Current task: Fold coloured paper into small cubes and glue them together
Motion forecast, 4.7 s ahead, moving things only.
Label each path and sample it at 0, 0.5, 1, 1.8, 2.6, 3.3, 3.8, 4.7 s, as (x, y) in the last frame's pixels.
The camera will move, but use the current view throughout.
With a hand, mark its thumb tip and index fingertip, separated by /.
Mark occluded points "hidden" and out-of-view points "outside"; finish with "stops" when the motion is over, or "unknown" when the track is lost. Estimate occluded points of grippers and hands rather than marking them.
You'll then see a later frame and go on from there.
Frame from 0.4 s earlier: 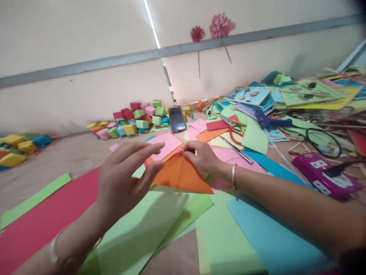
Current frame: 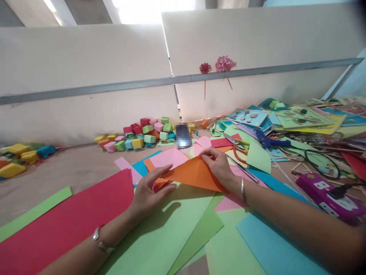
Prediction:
creased orange paper square: (192, 174) (177, 176) (178, 174) (176, 176) (184, 170) (185, 181) (185, 185) (187, 198)
left hand: (176, 185)/(172, 167) (161, 171)/(161, 167) (169, 174)/(170, 172) (162, 170)/(166, 170) (169, 176)/(169, 172) (172, 179)/(174, 176) (173, 181)/(175, 185) (175, 191)/(177, 196)
right hand: (202, 154)/(201, 157) (192, 166)/(195, 163) (198, 156)/(195, 150) (193, 173)/(192, 172) (194, 166)/(200, 166) (195, 162)/(201, 165) (196, 162)/(200, 165) (201, 174)/(198, 176)

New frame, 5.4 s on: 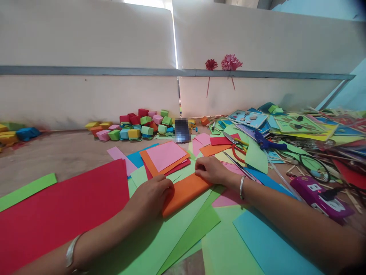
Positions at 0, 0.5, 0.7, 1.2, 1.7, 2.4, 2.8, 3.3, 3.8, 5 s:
left hand: (166, 187)/(170, 195) (165, 189)/(170, 199) (174, 187)/(181, 192) (180, 184)/(185, 184) (180, 193)/(183, 192) (183, 194)/(194, 179) (181, 203)/(194, 178) (182, 202)/(194, 178) (178, 201)/(194, 177) (178, 198)/(185, 195)
right hand: (197, 172)/(198, 174) (197, 173)/(198, 175) (197, 172)/(196, 172) (195, 173)/(197, 173) (197, 178)/(195, 182) (200, 209)/(200, 207) (207, 199)/(208, 200) (209, 199)/(206, 199) (191, 215)/(190, 217) (195, 177)/(191, 180)

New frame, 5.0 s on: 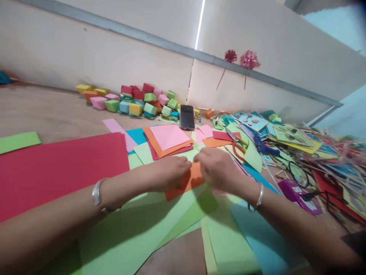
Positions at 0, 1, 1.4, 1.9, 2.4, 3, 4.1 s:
creased orange paper square: (189, 180) (206, 165) (204, 178) (193, 178) (194, 180) (196, 178) (195, 177)
scissors with red and yellow handles: (237, 143) (237, 143) (237, 143) (237, 143) (237, 145) (262, 153) (224, 192)
left hand: (180, 181)/(185, 180) (209, 162)/(202, 169) (200, 161)/(197, 164) (197, 166)/(199, 162) (198, 166)/(200, 163) (198, 162)/(200, 158) (196, 160)/(200, 155)
right hand: (200, 164)/(195, 167) (224, 170)/(225, 171) (219, 187)/(224, 188) (226, 170)/(228, 177) (236, 151)/(238, 147) (246, 159)/(241, 151) (220, 206)/(221, 177)

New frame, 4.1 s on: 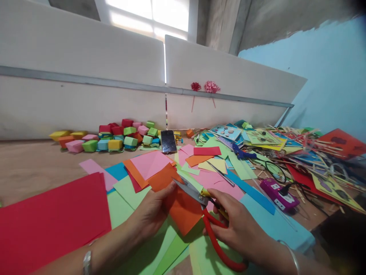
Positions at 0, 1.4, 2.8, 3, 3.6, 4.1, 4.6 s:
scissors with red and yellow handles: (207, 208) (206, 209) (207, 209) (207, 208) (207, 209) (221, 179) (224, 144)
left hand: (177, 181)/(180, 176) (179, 186)/(185, 181) (181, 186)/(185, 182) (180, 186)/(183, 180) (180, 188)/(184, 182) (180, 187)/(181, 182) (182, 188)/(183, 185)
right hand: (205, 223)/(202, 192) (208, 227)/(204, 197) (210, 226)/(203, 197) (211, 225)/(204, 197) (214, 225)/(204, 197) (221, 188)/(215, 173) (217, 148)/(220, 144)

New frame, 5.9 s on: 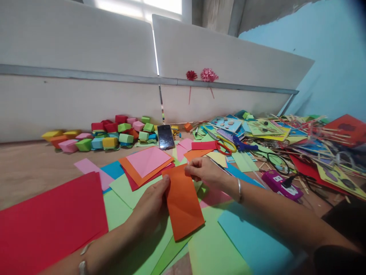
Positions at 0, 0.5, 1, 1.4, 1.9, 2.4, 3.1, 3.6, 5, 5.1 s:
creased orange paper square: (183, 201) (179, 183) (182, 196) (184, 196) (171, 206) (179, 199) (180, 185) (180, 188) (187, 170) (189, 173)
left hand: (172, 174)/(182, 177) (176, 171)/(174, 174) (176, 184)/(175, 176) (166, 179)/(171, 172) (170, 176)/(168, 165) (175, 172)/(177, 167) (162, 192)/(165, 175) (176, 185)/(175, 173) (169, 180)/(175, 185) (171, 184)/(177, 189)
right hand: (181, 170)/(190, 175) (179, 182)/(190, 182) (180, 176)/(193, 188) (187, 170)/(184, 188) (169, 202)/(186, 202) (173, 205)/(194, 200) (187, 164)/(201, 176) (187, 182)/(187, 178) (192, 172)/(193, 170) (191, 174)/(191, 171)

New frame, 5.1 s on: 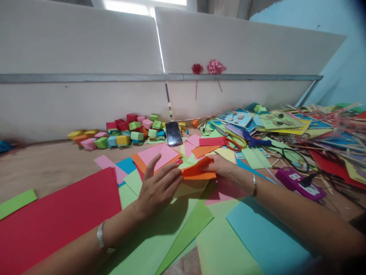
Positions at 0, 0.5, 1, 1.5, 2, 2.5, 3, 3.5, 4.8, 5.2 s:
creased orange paper square: (196, 169) (195, 180) (189, 182) (197, 173) (185, 169) (188, 175) (186, 177) (186, 179) (190, 187) (190, 187)
left hand: (178, 179)/(184, 185) (183, 192)/(177, 172) (180, 175)/(180, 172) (189, 186)/(189, 168) (175, 170)/(179, 171) (174, 168)/(177, 173) (175, 168)/(178, 171) (175, 168)/(177, 171) (178, 179)/(187, 181) (178, 191)/(183, 196)
right hand: (198, 170)/(198, 167) (201, 171)/(198, 167) (198, 170)/(198, 164) (201, 166)/(199, 164) (197, 166)/(194, 157) (198, 163)/(198, 165) (201, 160)/(200, 165) (203, 163)/(197, 162) (205, 171)/(201, 175) (205, 171)/(201, 174)

